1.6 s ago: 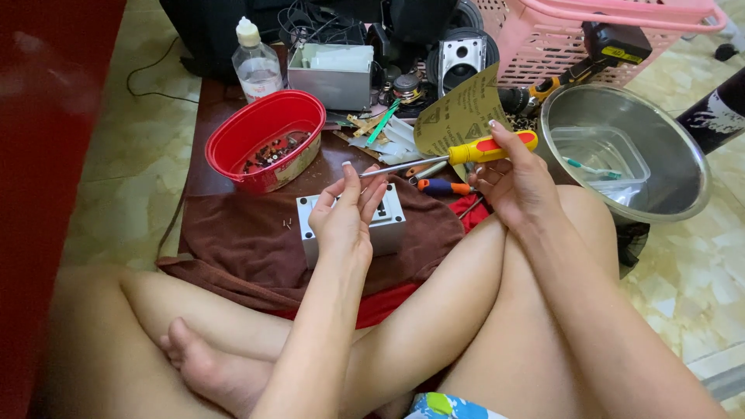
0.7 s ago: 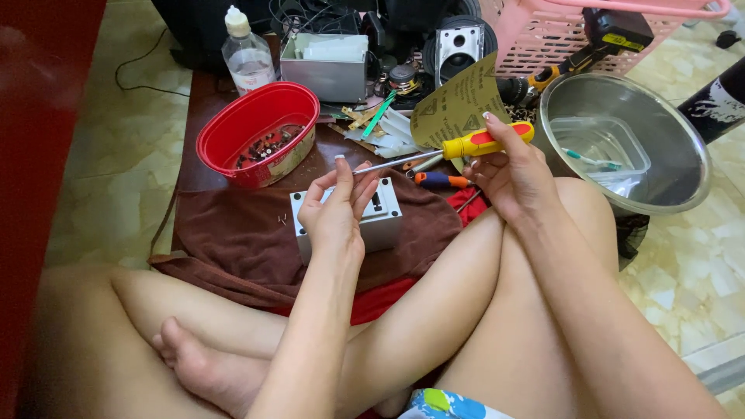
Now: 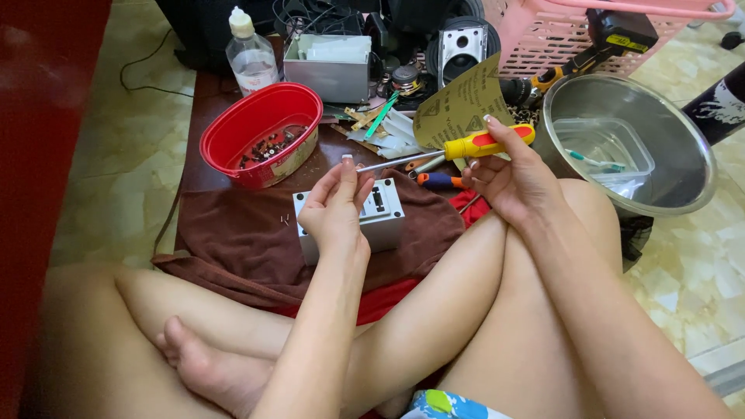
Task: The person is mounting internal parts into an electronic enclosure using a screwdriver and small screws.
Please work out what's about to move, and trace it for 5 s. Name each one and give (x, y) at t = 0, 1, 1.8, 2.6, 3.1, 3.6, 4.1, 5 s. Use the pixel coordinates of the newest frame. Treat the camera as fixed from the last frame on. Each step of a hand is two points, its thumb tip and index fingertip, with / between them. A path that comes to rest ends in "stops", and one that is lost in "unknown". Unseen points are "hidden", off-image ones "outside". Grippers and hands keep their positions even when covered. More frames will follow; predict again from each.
yellow and red screwdriver: (468, 147) (461, 148) (470, 143) (477, 135) (488, 136) (470, 145) (468, 131) (468, 127)
left hand: (347, 162)/(345, 167) (362, 164)/(359, 170) (325, 170)/(348, 169) (333, 165)/(342, 176) (306, 164)/(315, 165) (329, 172)/(354, 196) (339, 169)/(365, 200) (342, 166)/(357, 201)
right hand: (492, 117)/(477, 137) (485, 119)/(471, 137) (497, 114)/(482, 132) (505, 113)/(487, 122) (526, 102)/(501, 121) (470, 119)/(476, 129) (460, 101)/(475, 109) (461, 95)/(483, 102)

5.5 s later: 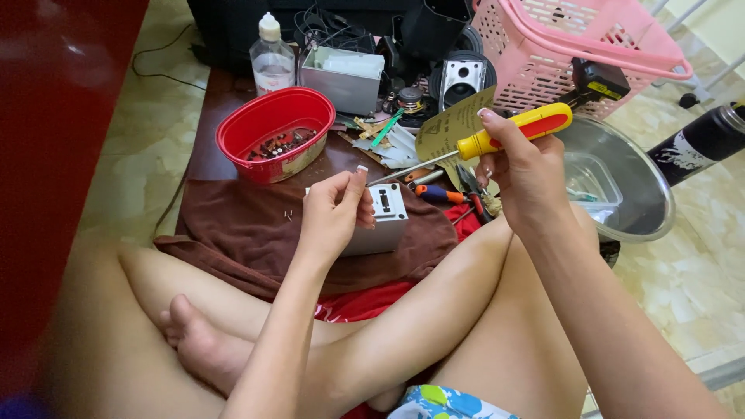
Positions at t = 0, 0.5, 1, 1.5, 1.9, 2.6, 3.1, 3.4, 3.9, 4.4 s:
yellow and red screwdriver: (485, 141) (492, 141) (491, 136) (491, 134) (491, 129) (422, 130) (390, 137) (384, 140) (378, 144) (371, 145)
small metal screw: hidden (382, 190) (377, 189) (377, 189) (371, 189) (313, 181) (292, 190) (291, 193) stops
left hand: (362, 171)/(372, 203) (378, 183)/(380, 206) (376, 179)/(380, 204) (370, 174)/(378, 201) (346, 164)/(372, 197) (205, 217)/(239, 221) (220, 221)/(249, 222) stops
right hand: (489, 112)/(502, 119) (492, 112)/(504, 117) (488, 106)/(501, 112) (489, 104)/(502, 110) (490, 98)/(503, 104) (413, 109)/(433, 108) (375, 122)/(397, 120) (370, 125)/(389, 121) (368, 132)/(387, 127) (355, 133)/(372, 128)

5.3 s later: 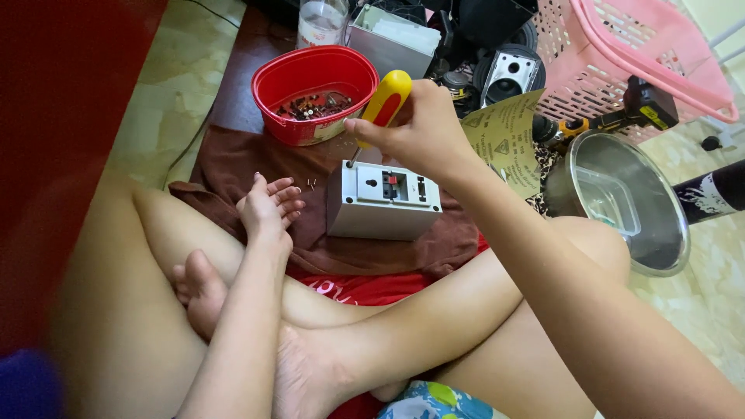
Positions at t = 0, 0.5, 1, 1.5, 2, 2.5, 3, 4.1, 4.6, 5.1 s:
yellow and red screwdriver: (377, 116) (370, 107) (370, 107) (369, 106) (382, 111) (380, 112) (366, 114) (359, 112) (363, 114) (359, 118)
left hand: (254, 177)/(285, 181) (253, 176)/(285, 181) (255, 177)/(287, 182) (383, 157)/(353, 119) (379, 150)/(374, 127) (379, 146)/(377, 116) (379, 152)/(377, 127) (369, 143)/(375, 129) (361, 204)/(344, 137) (358, 219)/(343, 157)
right hand: (350, 130)/(367, 118) (343, 118)/(363, 109) (356, 136)/(366, 118) (343, 103)/(377, 96) (368, 102)/(378, 85) (365, 106)/(377, 84) (351, 111)/(373, 93) (341, 114)/(361, 93) (346, 101)/(365, 87) (340, 111)/(353, 93)

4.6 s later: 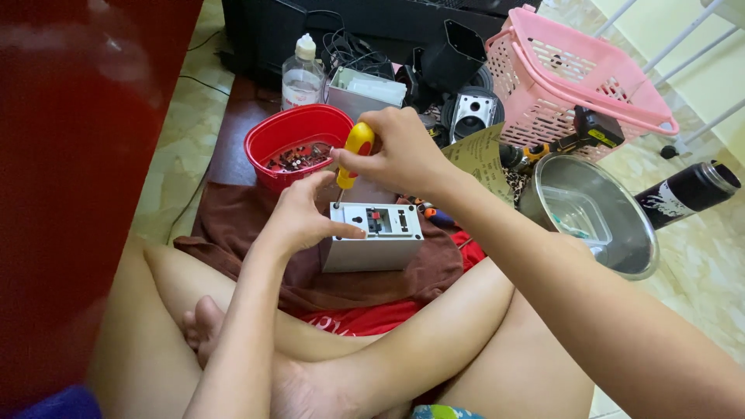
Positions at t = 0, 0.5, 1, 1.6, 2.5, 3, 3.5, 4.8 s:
left hand: (357, 237)/(336, 180) (357, 250)/(336, 197) (351, 246)/(337, 201) (361, 171)/(360, 160) (367, 181)/(370, 168) (354, 161)/(362, 166) (362, 171)/(367, 166) (366, 176)/(360, 167)
right hand: (336, 152)/(350, 138) (331, 160)/(341, 144) (338, 171)/(339, 152) (327, 154)/(343, 130) (332, 163)/(341, 140) (339, 158)/(349, 138) (342, 161)/(345, 137) (349, 163)/(348, 142)

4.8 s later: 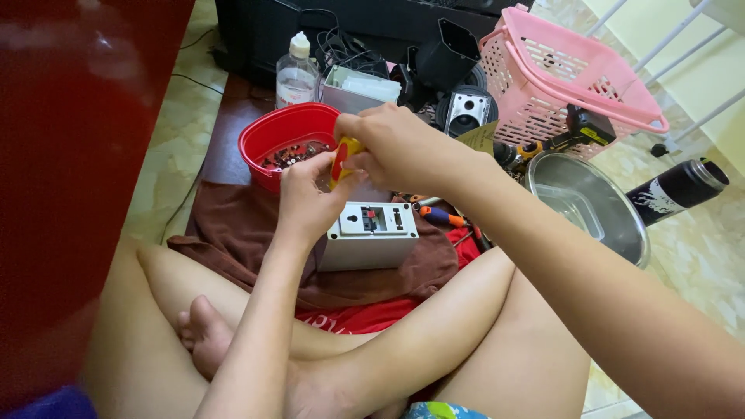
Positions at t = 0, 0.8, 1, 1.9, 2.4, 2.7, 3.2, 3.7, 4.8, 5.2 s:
left hand: (361, 175)/(355, 166) (353, 169)/(357, 171) (358, 180)/(357, 171) (358, 184)/(357, 174) (357, 183)/(355, 168) (352, 184)/(353, 172) (352, 186)/(353, 174) (354, 190)/(352, 175) (359, 179)/(352, 170) (356, 176)/(348, 159)
right hand: (344, 162)/(343, 140) (336, 174)/(355, 143) (339, 171)/(352, 146) (346, 167)/(348, 135) (342, 162)/(344, 131) (336, 170)/(347, 135) (344, 165)/(344, 141) (338, 160)/(352, 137) (346, 156)/(341, 139) (347, 157)/(338, 133)

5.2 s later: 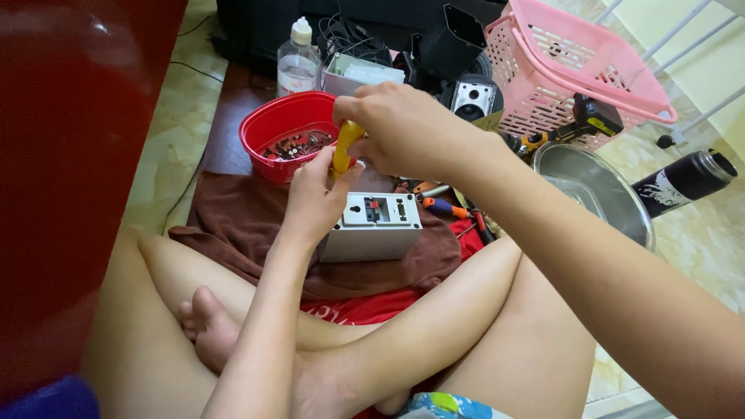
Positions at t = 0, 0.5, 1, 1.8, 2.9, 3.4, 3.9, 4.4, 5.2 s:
yellow and red screwdriver: (343, 151) (340, 155) (340, 155) (342, 152) (561, 134) (555, 146) (548, 149) (542, 155) (569, 154)
left hand: (358, 167)/(351, 150) (356, 170)/(348, 155) (358, 179)/(343, 155) (350, 172)/(346, 157) (383, 255)/(366, 203) (396, 250)/(374, 208) (393, 250)/(374, 208) (460, 211)/(424, 190) (454, 203)/(425, 193)
right hand: (349, 147)/(340, 123) (324, 141)/(354, 126) (343, 148)/(337, 126) (332, 137)/(343, 123) (603, 136)/(592, 137) (595, 149)/(584, 151) (588, 149)/(578, 150) (581, 153)/(571, 157) (609, 150)/(600, 144)

